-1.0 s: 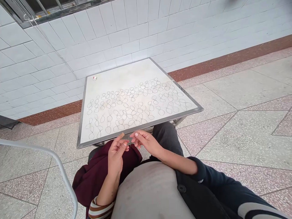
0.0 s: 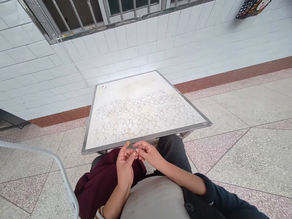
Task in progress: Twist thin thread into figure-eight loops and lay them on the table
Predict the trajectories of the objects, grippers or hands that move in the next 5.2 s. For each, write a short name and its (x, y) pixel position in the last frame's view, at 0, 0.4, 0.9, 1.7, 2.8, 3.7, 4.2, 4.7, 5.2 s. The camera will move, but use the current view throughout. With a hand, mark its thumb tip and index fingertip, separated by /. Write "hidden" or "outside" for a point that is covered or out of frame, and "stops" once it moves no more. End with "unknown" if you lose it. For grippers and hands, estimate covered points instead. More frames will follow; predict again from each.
thin dark thread loop: (136, 151) (133, 152) (133, 151) (133, 152) (130, 157) (125, 158) (127, 162) (126, 155) (121, 159)
left hand: (135, 152)/(128, 142) (132, 151)/(126, 144) (132, 152)/(127, 144) (129, 152)/(126, 144) (125, 150)/(120, 142) (118, 150)/(113, 142) (114, 151)/(109, 143) (123, 151)/(118, 143) (112, 150)/(107, 141)
right hand: (135, 150)/(134, 147) (132, 150)/(132, 149) (133, 147)/(134, 150) (134, 145)/(132, 146) (134, 157)/(131, 156) unknown

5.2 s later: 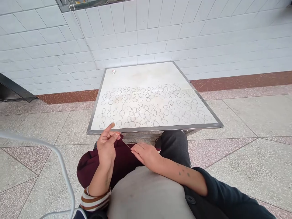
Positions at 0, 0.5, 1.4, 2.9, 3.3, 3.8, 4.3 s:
thin dark thread loop: (125, 143) (129, 157) (138, 150) (150, 118) (138, 130) (139, 139) (128, 139)
left hand: (118, 132)/(114, 124) (119, 137)/(114, 121) (133, 138)/(127, 124) (136, 146)/(132, 134) (138, 130)/(134, 118) (141, 136)/(135, 125) (125, 128)/(119, 121)
right hand: (133, 151)/(133, 153) (139, 141)/(136, 141) (134, 135)/(130, 134) (152, 110)/(154, 111) (138, 126)/(138, 126) (138, 125)/(138, 125) (131, 141)/(131, 140)

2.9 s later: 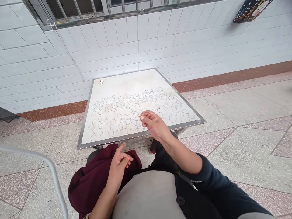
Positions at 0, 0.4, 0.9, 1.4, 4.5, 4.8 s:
thin dark thread loop: (138, 125) (129, 138) (130, 146) (120, 148) (103, 92) (103, 92)
thin dark thread loop: hidden hidden hidden hidden (111, 100) (109, 94)
left hand: (130, 153)/(125, 142) (129, 138)/(124, 126) (132, 143)/(126, 132) (117, 138)/(111, 130) unknown
right hand: (140, 117)/(142, 117) (128, 133)/(128, 134) (128, 132)/(129, 133) (124, 150)/(124, 148) (110, 100)/(112, 99) (110, 94)/(111, 94)

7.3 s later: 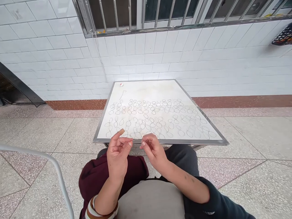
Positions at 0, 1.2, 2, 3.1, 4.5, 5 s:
thin dark thread loop: (137, 142) (141, 150) (141, 145) (139, 145) (132, 147) (132, 150)
left hand: (131, 142)/(123, 131) (130, 146)/(128, 131) (138, 146)/(131, 131) (137, 144)/(130, 133) (112, 138)/(101, 128) (128, 144)/(121, 132)
right hand: (144, 143)/(143, 143) (158, 156)/(153, 157) (147, 148)/(142, 149) (144, 148)/(138, 147) (154, 150)/(150, 153) (133, 151)/(130, 157)

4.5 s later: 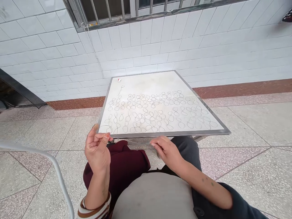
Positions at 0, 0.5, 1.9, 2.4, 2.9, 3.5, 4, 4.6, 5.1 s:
thin dark thread loop: (130, 142) (129, 144) (131, 150) (132, 152) (143, 158) (144, 158) (142, 157) (146, 156) (146, 155)
left hand: (109, 134)/(97, 125) (126, 139)/(118, 127) (121, 141)/(112, 132) (125, 144)/(117, 132) (134, 146)/(129, 130) (136, 148)/(133, 133) (137, 145)/(132, 131) (139, 148)/(133, 136) (140, 150)/(134, 137)
right hand: (153, 143)/(149, 146) (131, 145)/(128, 151) (141, 155)/(139, 160) (141, 156)/(136, 159) (138, 142)/(137, 141) (140, 141)/(137, 146) (142, 144)/(138, 142) (144, 140)/(142, 141) (143, 142)/(140, 142)

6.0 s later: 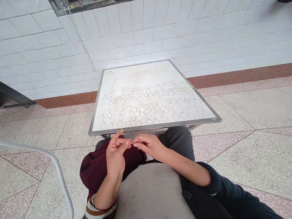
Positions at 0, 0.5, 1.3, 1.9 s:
thin dark thread loop: (132, 144) (130, 143) (128, 139) (130, 131)
left hand: (129, 140)/(122, 131) (121, 136)/(114, 127) (122, 134)/(117, 126) (122, 130)/(120, 125)
right hand: (134, 144)/(133, 147) (139, 146)/(140, 151) (135, 141)/(133, 144) (136, 132)/(134, 134)

